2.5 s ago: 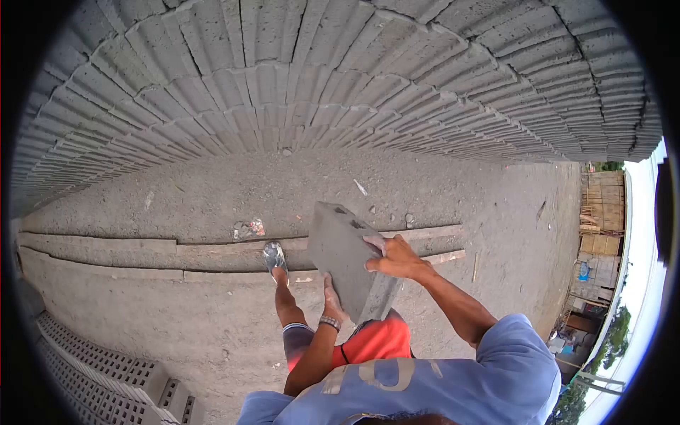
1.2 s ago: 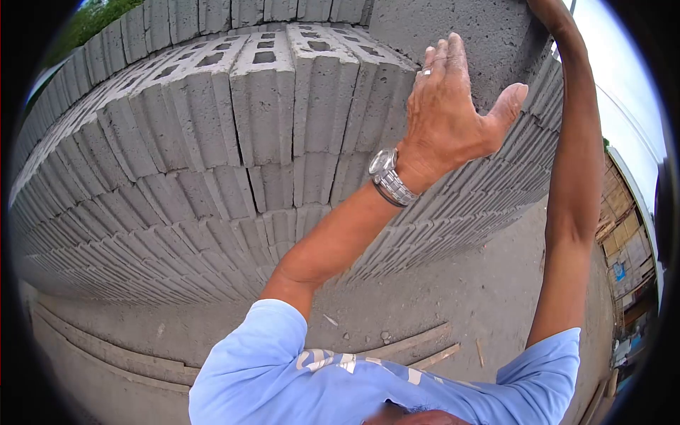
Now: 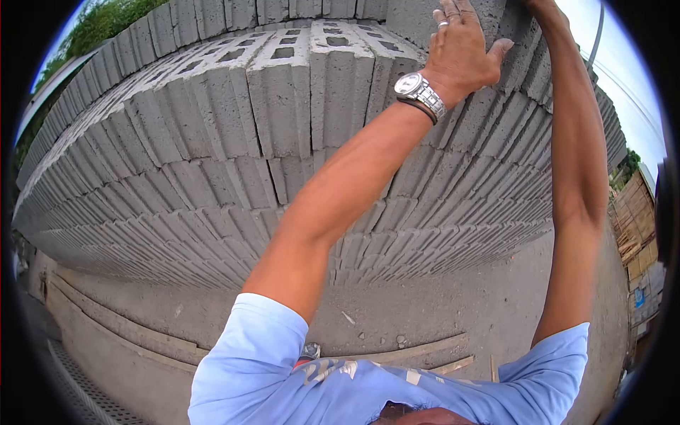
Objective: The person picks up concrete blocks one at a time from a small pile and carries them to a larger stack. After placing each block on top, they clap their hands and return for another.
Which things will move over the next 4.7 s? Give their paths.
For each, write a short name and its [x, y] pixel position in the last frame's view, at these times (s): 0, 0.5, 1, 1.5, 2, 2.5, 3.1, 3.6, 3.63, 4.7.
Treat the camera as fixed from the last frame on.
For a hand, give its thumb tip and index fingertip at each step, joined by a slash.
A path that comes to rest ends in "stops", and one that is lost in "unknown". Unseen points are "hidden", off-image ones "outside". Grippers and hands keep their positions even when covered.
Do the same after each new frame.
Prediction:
gray hollow concrete block: [446, 23] [433, 17] [418, 10] [401, 3] hidden hidden hidden hidden hidden hidden

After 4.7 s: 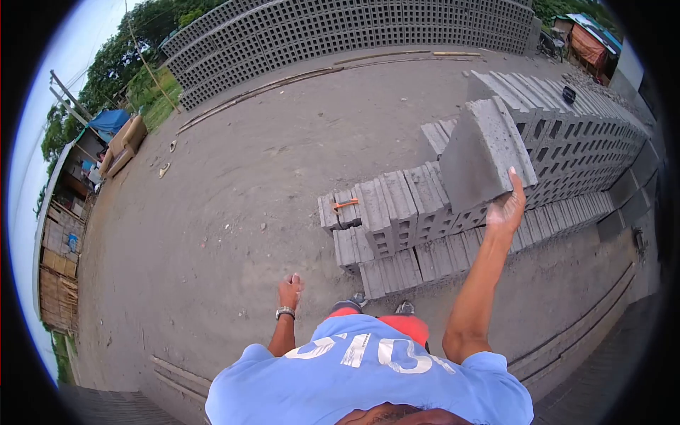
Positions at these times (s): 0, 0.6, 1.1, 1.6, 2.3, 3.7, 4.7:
gray hollow concrete block: [483, 154] [389, 367] [236, 356] [216, 306] [191, 333] [195, 411] [113, 423]
gray hollow concrete block: [373, 220] [369, 217] [375, 229] [301, 352] [236, 424] outside hidden
left hand: [298, 275]/[301, 280] [364, 251]/[367, 248] [347, 235]/[359, 241] [272, 357]/[289, 362] outside outside outside/[115, 424]
right hand: [511, 172]/[509, 166] [373, 371]/[378, 375] [223, 363]/[226, 363] [193, 315]/[195, 314] [169, 346]/[173, 341] [175, 419]/[177, 420] unknown

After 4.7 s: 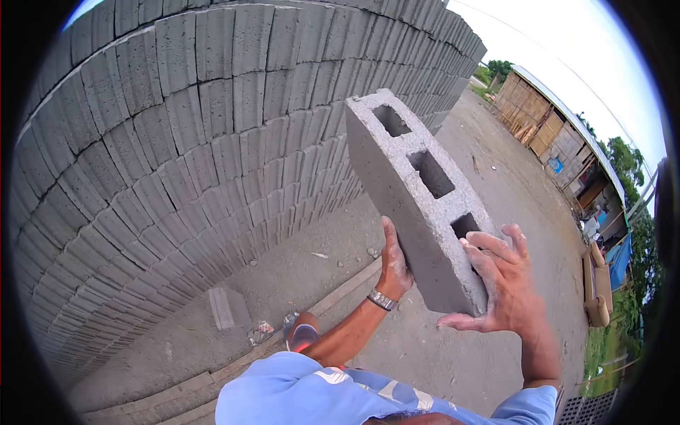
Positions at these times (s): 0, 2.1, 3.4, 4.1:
gray hollow concrete block: [420, 200] outside hidden hidden
gray hollow concrete block: [228, 308] hidden [228, 312] [254, 308]
left hand: [384, 223]/[414, 220] outside outside [260, 332]/[278, 326]
right hand: [452, 309]/[470, 257] outside [204, 295]/[214, 290] [238, 296]/[236, 287]

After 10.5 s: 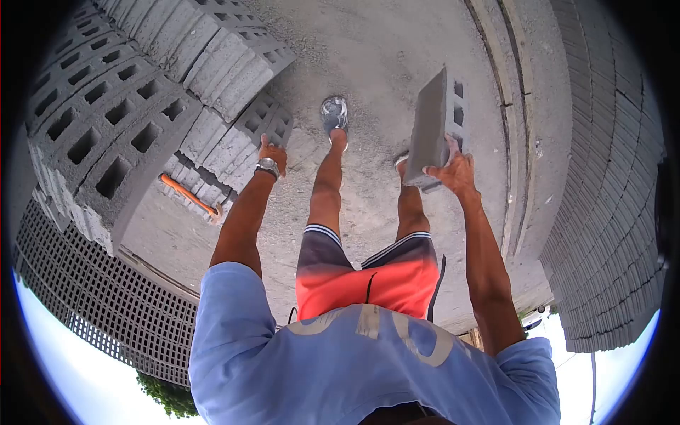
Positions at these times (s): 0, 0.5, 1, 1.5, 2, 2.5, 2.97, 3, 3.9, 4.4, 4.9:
gray hollow concrete block: [436, 127] [473, 216] [463, 249] [488, 246] [522, 245] [556, 246] [584, 286] [587, 291] [633, 334] stops
gray hollow concrete block: [260, 147] [317, 144] [496, 145] [547, 158] [553, 151] stops
left hand: [280, 175]/[281, 146] [327, 186]/[333, 154] [506, 180]/[513, 155] [561, 178]/[560, 162] [572, 162]/[571, 151] [572, 222]/[562, 219] [587, 292]/[581, 292] [590, 295]/[584, 295] [632, 328]/[637, 316] unknown
right hand: [428, 173]/[448, 136] [474, 256]/[487, 229] [467, 287]/[477, 268] [505, 284]/[507, 267] [541, 270]/[543, 259] [572, 271]/[571, 262] [584, 321]/[590, 315] [584, 325]/[591, 320] unknown

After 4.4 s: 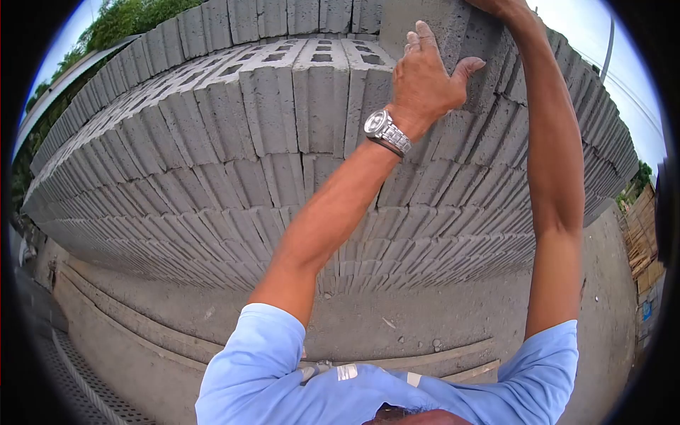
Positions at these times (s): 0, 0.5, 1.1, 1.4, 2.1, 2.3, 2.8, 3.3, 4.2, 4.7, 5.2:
gray hollow concrete block: [233, 369] [233, 369] [233, 369] [233, 369] [236, 380] [240, 385] [266, 374] [374, 318] [327, 20] [333, 26] [337, 25]
left hand: [479, 69]/[412, 25] [458, 48]/[410, 16] [241, 423]/outside outside outside [222, 409]/[236, 415] [248, 391]/[271, 393] [272, 289]/[340, 286] [408, 34]/outside [379, 11]/outside [378, 11]/outside
right hand: outside outside [403, 363]/[405, 364] [267, 363]/[275, 363] [221, 370]/[231, 365] [227, 382]/[236, 372] [229, 416]/[232, 393] outside outside outside outside

